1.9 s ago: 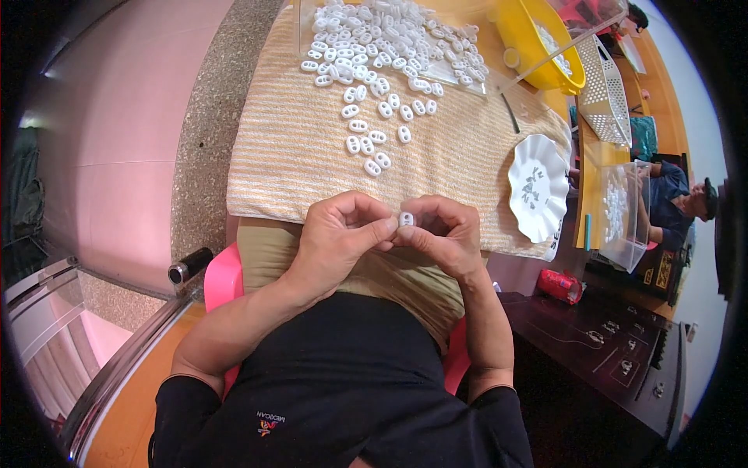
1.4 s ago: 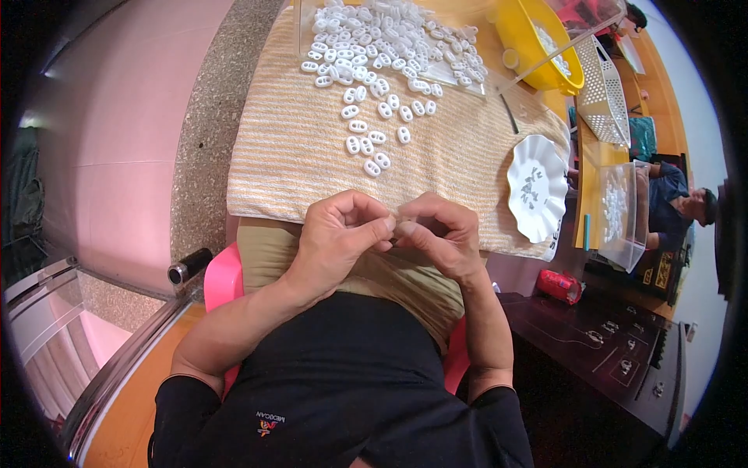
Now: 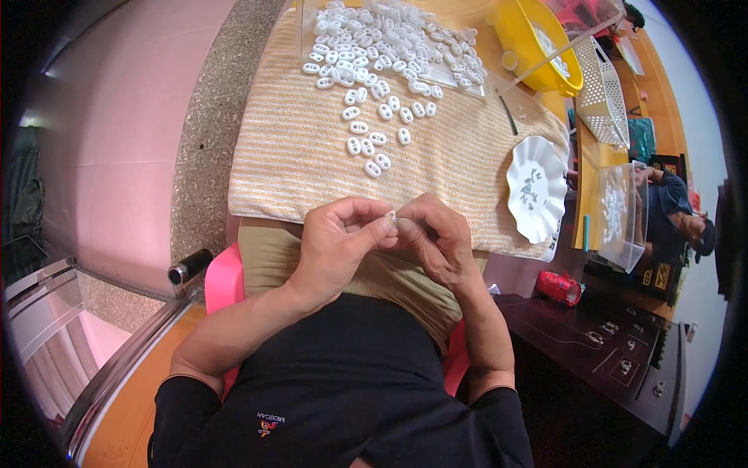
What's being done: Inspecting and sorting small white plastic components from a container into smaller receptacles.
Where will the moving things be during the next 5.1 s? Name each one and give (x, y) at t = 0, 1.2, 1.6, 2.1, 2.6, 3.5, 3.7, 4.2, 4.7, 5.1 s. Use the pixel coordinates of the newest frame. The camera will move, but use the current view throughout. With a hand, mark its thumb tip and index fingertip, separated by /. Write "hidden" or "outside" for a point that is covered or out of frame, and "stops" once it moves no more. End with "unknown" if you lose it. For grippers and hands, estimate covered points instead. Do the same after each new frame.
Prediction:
right hand: (402, 224)/(402, 220) (408, 217)/(406, 198) (409, 218)/(404, 201) (408, 221)/(402, 217) (407, 218)/(401, 215) (407, 223)/(402, 224) (407, 223)/(402, 221) (415, 217)/(412, 204) stops

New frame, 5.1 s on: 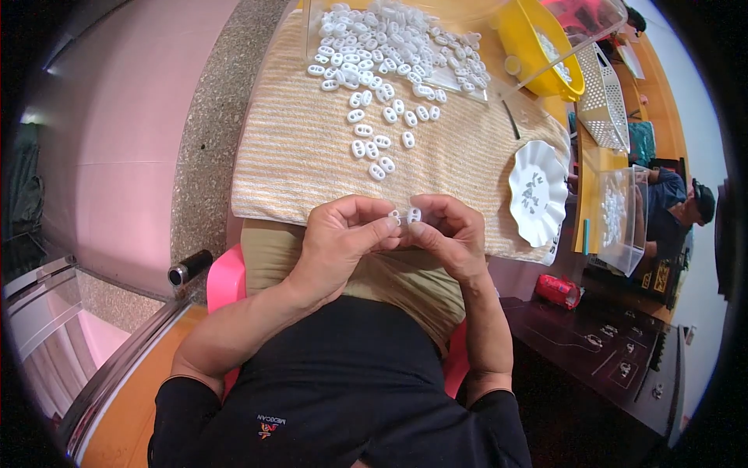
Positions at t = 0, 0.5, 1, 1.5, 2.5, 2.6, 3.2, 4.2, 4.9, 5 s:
white oval two-hole plastic housing: (414, 215) (413, 218) (409, 220) (408, 222) (410, 230) (410, 230) (414, 233) (415, 249) (415, 240) (414, 240)
small white plastic insert: (395, 216) (396, 218) (397, 219) (399, 221) (401, 227) (401, 227) (405, 229) (408, 246) hidden hidden
left hand: (391, 220)/(392, 211) (393, 221)/(394, 212) (394, 224)/(396, 214) (396, 226)/(398, 215) (396, 231)/(401, 223) (397, 232)/(401, 223) (400, 233)/(402, 221) (405, 253)/(399, 238) (405, 237)/(405, 233) (405, 236)/(407, 232)
right hand: (414, 226)/(412, 203) (416, 227)/(409, 204) (411, 231)/(405, 207) (411, 234)/(403, 210) (412, 243)/(407, 218) (412, 244)/(407, 218) (416, 245)/(409, 218) (411, 264)/(409, 237) (416, 254)/(408, 228) (413, 254)/(408, 230)

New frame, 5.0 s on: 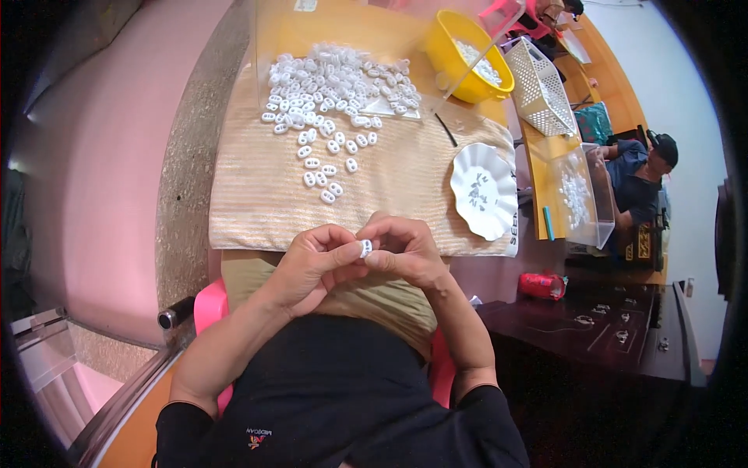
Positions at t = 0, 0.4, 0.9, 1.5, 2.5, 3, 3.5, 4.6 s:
white oval two-hole plastic housing: (366, 248) (379, 251) (446, 189) (509, 110) hidden hidden hidden hidden
left hand: (356, 246)/(359, 243) (358, 247)/(363, 247) outside/(462, 467) (409, 387)/(441, 371) (364, 238)/(369, 226) (364, 237)/(369, 225) (358, 229)/(362, 219) (361, 232)/(366, 222)
right hand: (367, 260)/(359, 241) (379, 258)/(382, 247) (446, 190)/(445, 181) (508, 115)/(509, 105) (486, 204)/(487, 195) (482, 199)/(480, 189) (397, 163)/(395, 155) (401, 100)/(405, 92)

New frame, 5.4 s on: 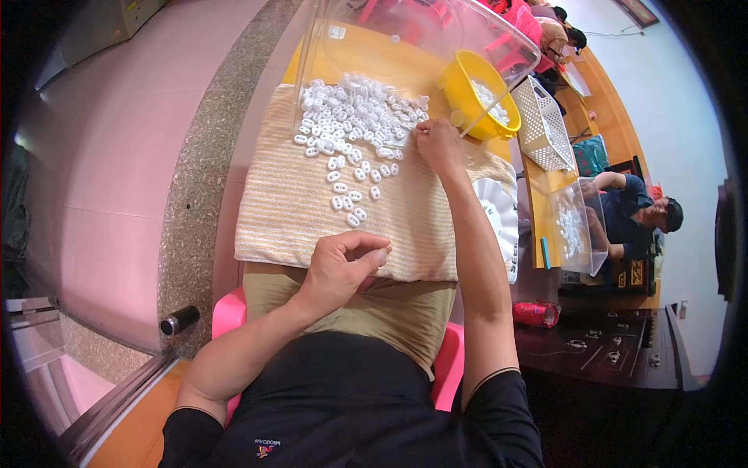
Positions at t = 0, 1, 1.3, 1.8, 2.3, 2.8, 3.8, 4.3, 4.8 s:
small white plastic insert: hidden (385, 241) (390, 263) (395, 274) (394, 274) (392, 276) (391, 262) stops
left hand: (383, 252)/(388, 245) (377, 241)/(382, 238) (383, 256)/(384, 249) (392, 277)/(395, 263) (390, 277)/(393, 269) (390, 276)/(392, 270) (385, 267)/(388, 257) stops
right hand: (419, 131)/(420, 126) (395, 248)/(393, 244) (395, 264)/(392, 254) (429, 275)/(430, 263) (505, 234)/(508, 226) (501, 229)/(499, 226) (400, 271)/(396, 267) stops

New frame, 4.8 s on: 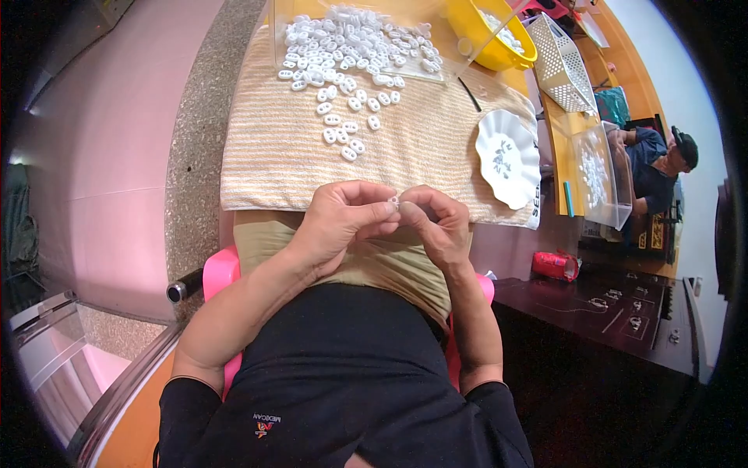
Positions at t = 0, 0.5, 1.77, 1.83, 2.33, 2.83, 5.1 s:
small white plastic insert: (394, 202) (394, 203) (386, 190) (385, 189) (383, 186) hidden (373, 181)
white oval two-hole plastic housing: (374, 123) (374, 123) (374, 123) (374, 123) (392, 133) (392, 137) (392, 178)
tiny metal spring: (399, 201) (398, 202) (397, 189) (395, 188) (393, 184) hidden hidden
left hand: (390, 205)/(392, 194) (390, 207)/(394, 199) (381, 193)/(383, 184) stops
right hand: (404, 206)/(401, 204) (403, 207)/(398, 209) (390, 132)/(390, 126) (384, 129)/(386, 124) (402, 137)/(399, 127) (413, 141)/(410, 132) (396, 188)/(389, 166)

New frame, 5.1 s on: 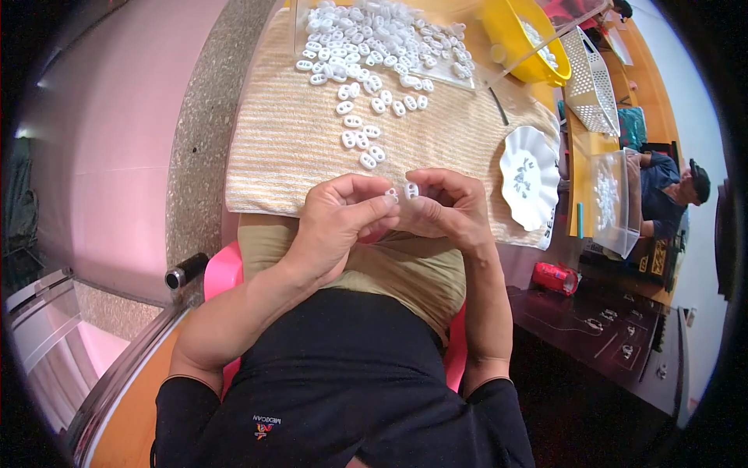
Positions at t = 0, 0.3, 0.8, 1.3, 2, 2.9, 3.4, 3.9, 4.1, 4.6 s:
white oval two-hole plastic housing: (411, 191) (409, 193) (407, 196) (404, 199) (406, 201) (407, 207) (405, 213) (436, 198) hidden hidden
left hand: (387, 195)/(387, 189) (387, 200)/(389, 189) (387, 201)/(389, 190) (388, 202)/(392, 193) (389, 202)/(394, 190) (397, 208)/(392, 204) (400, 217)/(394, 217) (399, 206)/(396, 209) (399, 209)/(397, 213) (401, 211)/(396, 215)

